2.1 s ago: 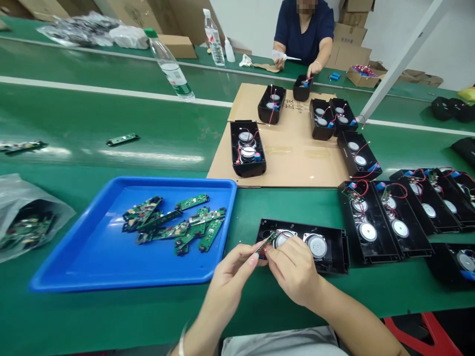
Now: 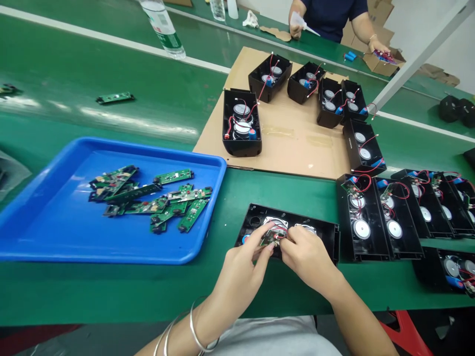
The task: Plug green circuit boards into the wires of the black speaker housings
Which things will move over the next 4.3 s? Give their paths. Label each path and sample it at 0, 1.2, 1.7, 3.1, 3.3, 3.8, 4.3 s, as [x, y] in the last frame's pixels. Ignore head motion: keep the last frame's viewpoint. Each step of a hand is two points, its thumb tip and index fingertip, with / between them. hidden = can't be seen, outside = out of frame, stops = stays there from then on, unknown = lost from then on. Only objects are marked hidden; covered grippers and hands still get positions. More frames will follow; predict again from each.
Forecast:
green circuit board: [270, 237] [262, 249] [269, 239] hidden hidden hidden [467, 233]
black speaker housing: [289, 235] [289, 235] [289, 235] [315, 252] [396, 279] outside [448, 223]
left hand: [274, 245]/[278, 223] [270, 257]/[272, 242] [282, 247]/[279, 225] unknown
right hand: [285, 239]/[282, 251] [290, 228]/[282, 231] [294, 247]/[289, 254] [288, 250]/[289, 241] [378, 309]/[383, 265] outside [473, 246]/[459, 218]

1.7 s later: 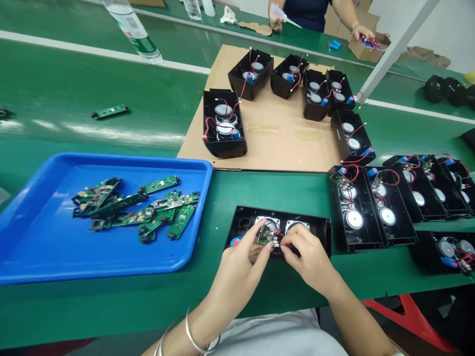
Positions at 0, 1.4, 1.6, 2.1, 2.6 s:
green circuit board: [268, 237] hidden hidden hidden [462, 213]
black speaker housing: [281, 233] [304, 245] [371, 260] [471, 206] [440, 205]
right hand: [284, 243]/[278, 251] [279, 247]/[280, 237] [366, 297]/[369, 253] outside [468, 226]/[453, 199]

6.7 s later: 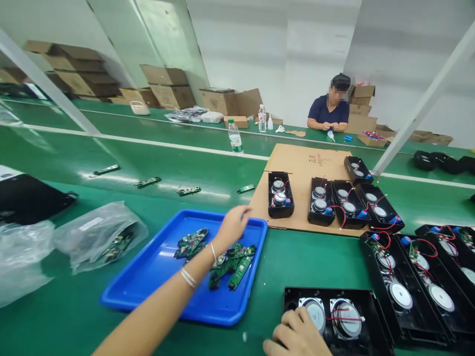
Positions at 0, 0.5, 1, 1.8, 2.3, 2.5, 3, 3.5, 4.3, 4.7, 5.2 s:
green circuit board: [246, 189] [228, 182] [243, 208] [304, 320] [297, 332] [297, 333] [293, 333] [277, 315] [306, 309] [304, 301] [302, 304]
black speaker housing: [335, 319] [335, 319] [334, 319] [334, 319] [334, 319] [334, 319] [334, 319] [331, 315] [318, 302] stops
left hand: [257, 217]/[257, 212] [233, 185]/[230, 181] unknown

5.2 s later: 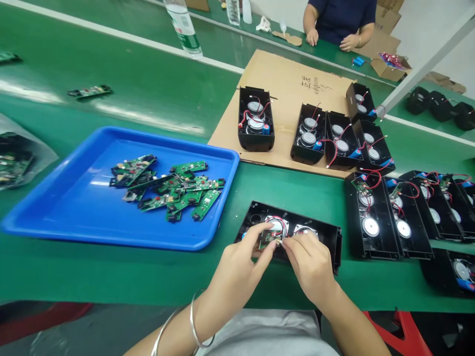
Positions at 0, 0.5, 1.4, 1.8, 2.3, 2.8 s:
right hand: [286, 242]/[280, 244] [284, 244]/[277, 243] [301, 241]/[297, 234] [295, 247]/[278, 251] [291, 242]/[281, 248] [286, 239]/[284, 245]

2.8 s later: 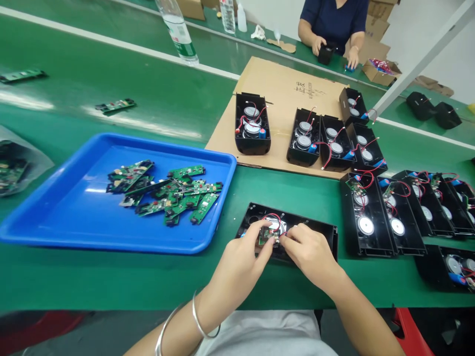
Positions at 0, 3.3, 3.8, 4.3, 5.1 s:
green circuit board: [116, 105] [116, 105] hidden hidden [236, 242]
black speaker housing: [304, 137] [289, 227] stops
left hand: [272, 237]/[276, 225] [253, 183]/[248, 185] unknown

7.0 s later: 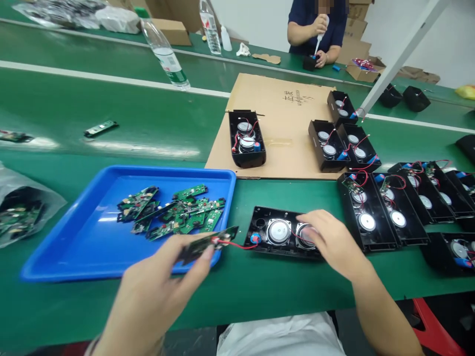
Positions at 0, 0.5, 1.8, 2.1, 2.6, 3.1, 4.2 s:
green circuit board: [210, 243] [277, 244] [283, 234] [284, 233] [283, 239] [282, 237] [291, 233]
left hand: [209, 244]/[210, 244] [287, 246]/[279, 245] [290, 234]/[288, 225] [290, 235]/[291, 227] [290, 241]/[293, 234] [296, 238]/[289, 230] [297, 236]/[297, 227]
right hand: [301, 227]/[293, 225] [318, 230]/[313, 238] [294, 238]/[292, 242] [295, 237]/[292, 245] [288, 239]/[285, 235] [343, 253]/[344, 244] [303, 237]/[298, 242]

